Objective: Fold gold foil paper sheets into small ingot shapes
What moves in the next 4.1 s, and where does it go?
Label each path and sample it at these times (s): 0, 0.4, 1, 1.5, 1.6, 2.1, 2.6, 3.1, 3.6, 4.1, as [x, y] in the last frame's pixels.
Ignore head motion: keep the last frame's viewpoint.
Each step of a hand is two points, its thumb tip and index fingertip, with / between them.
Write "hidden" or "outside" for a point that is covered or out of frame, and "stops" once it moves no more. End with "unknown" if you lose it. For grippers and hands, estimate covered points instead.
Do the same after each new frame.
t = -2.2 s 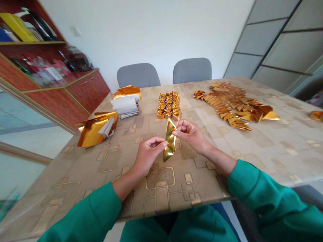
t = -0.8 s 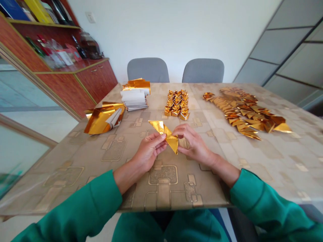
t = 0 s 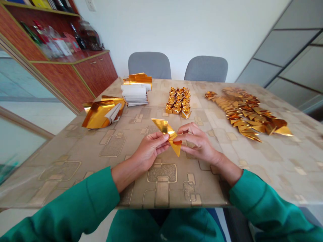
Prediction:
left hand: [170, 136]/[166, 137] [171, 137]/[166, 138] [172, 138]/[167, 139] [173, 139]/[167, 141] [173, 139]/[167, 141] [173, 139]/[166, 141] [173, 140]/[168, 142] [174, 138]/[173, 142] [173, 137]/[170, 141] [177, 142]/[172, 143]
right hand: [177, 145]/[174, 141] [177, 149]/[173, 144] [176, 150]/[172, 146] [173, 152]/[172, 149] [173, 147]/[174, 148] [172, 151]/[170, 149] [173, 139]/[176, 144] [172, 140]/[177, 140] [173, 140]/[179, 140] [175, 140]/[180, 144]

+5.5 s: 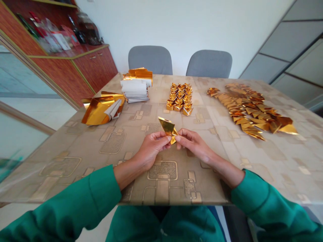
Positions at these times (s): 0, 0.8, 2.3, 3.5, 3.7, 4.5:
folded gold foil ingot: [169, 130] [169, 130] [172, 128] [171, 134] [173, 139] [172, 137]
left hand: [174, 137]/[173, 138] [174, 137]/[173, 137] [171, 138]/[175, 136] [170, 133]/[164, 134] [170, 135]/[166, 135] [172, 137]/[166, 139]
right hand: [174, 139]/[179, 144] [177, 137]/[184, 145] [177, 136]/[183, 142] [179, 133]/[178, 128] [178, 141]/[172, 129] [176, 148]/[171, 139]

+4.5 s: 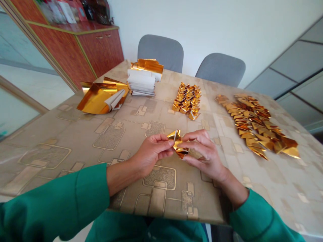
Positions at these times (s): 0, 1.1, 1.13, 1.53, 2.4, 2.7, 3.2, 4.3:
left hand: [178, 144]/[170, 143] [181, 148]/[175, 145] [182, 148]/[175, 145] [182, 148]/[176, 146] [185, 152]/[177, 150] [182, 149]/[175, 148] [182, 150]/[176, 149] [180, 146]/[176, 145]
right hand: [181, 158]/[177, 146] [183, 145]/[188, 151] [183, 145]/[188, 151] [183, 144]/[187, 152] [181, 148]/[181, 151] [180, 149]/[183, 149] [181, 149]/[184, 151] [183, 144]/[186, 148]

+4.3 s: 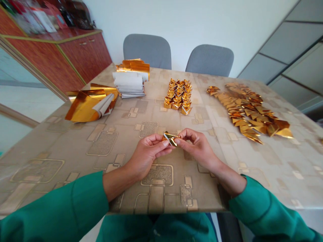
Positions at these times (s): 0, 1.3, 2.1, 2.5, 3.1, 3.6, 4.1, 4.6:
left hand: [172, 142]/[169, 142] [172, 143]/[170, 144] [173, 143]/[167, 145] [175, 145]/[170, 148] [174, 148]/[168, 150] [168, 135]/[168, 134] [170, 138]/[165, 139] [169, 136]/[167, 135]
right hand: [175, 140]/[179, 143] [172, 144]/[178, 146] [178, 136]/[180, 146] [176, 138]/[180, 145] [175, 140]/[177, 146] [175, 142]/[183, 146] [175, 141]/[181, 146] [179, 134]/[180, 144]

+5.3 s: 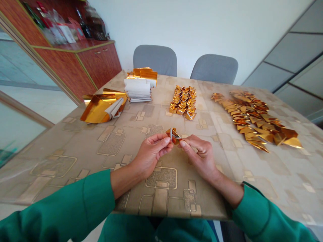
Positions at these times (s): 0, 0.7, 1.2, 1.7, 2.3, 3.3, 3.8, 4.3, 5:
folded gold foil ingot: [174, 136] [182, 147] [182, 156] [183, 155] [179, 152] [175, 153] stops
left hand: [173, 139]/[169, 139] [181, 149]/[177, 149] [181, 157]/[181, 155] [180, 155]/[178, 154] [179, 151]/[176, 145] [180, 150]/[172, 146] [179, 152]/[174, 147] [178, 151]/[174, 146] [178, 151]/[176, 144]
right hand: [180, 144]/[177, 151] [185, 140]/[183, 149] [185, 148]/[191, 157] [189, 149]/[193, 158] [185, 148]/[189, 156] [180, 148]/[188, 157] [182, 146]/[191, 158] [181, 147]/[190, 157] [181, 147]/[189, 155]

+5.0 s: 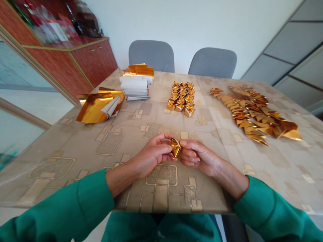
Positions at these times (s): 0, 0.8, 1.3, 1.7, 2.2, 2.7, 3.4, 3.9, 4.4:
folded gold foil ingot: [175, 149] [178, 139] [179, 140] [178, 141] [171, 141] [176, 133] [178, 109] stops
left hand: [177, 148]/[175, 141] [177, 147]/[176, 134] [178, 147]/[176, 134] [176, 143]/[176, 134] [174, 141]/[170, 137] [172, 139]/[167, 132] [167, 140]/[167, 132] [162, 132]/[165, 127] unknown
right hand: [180, 144]/[189, 151] [184, 135]/[187, 143] [182, 141]/[180, 145] [180, 144]/[178, 147] [175, 146]/[175, 139] [182, 136]/[180, 137] [182, 110]/[183, 113] [184, 112]/[183, 115] [196, 129]/[194, 130]

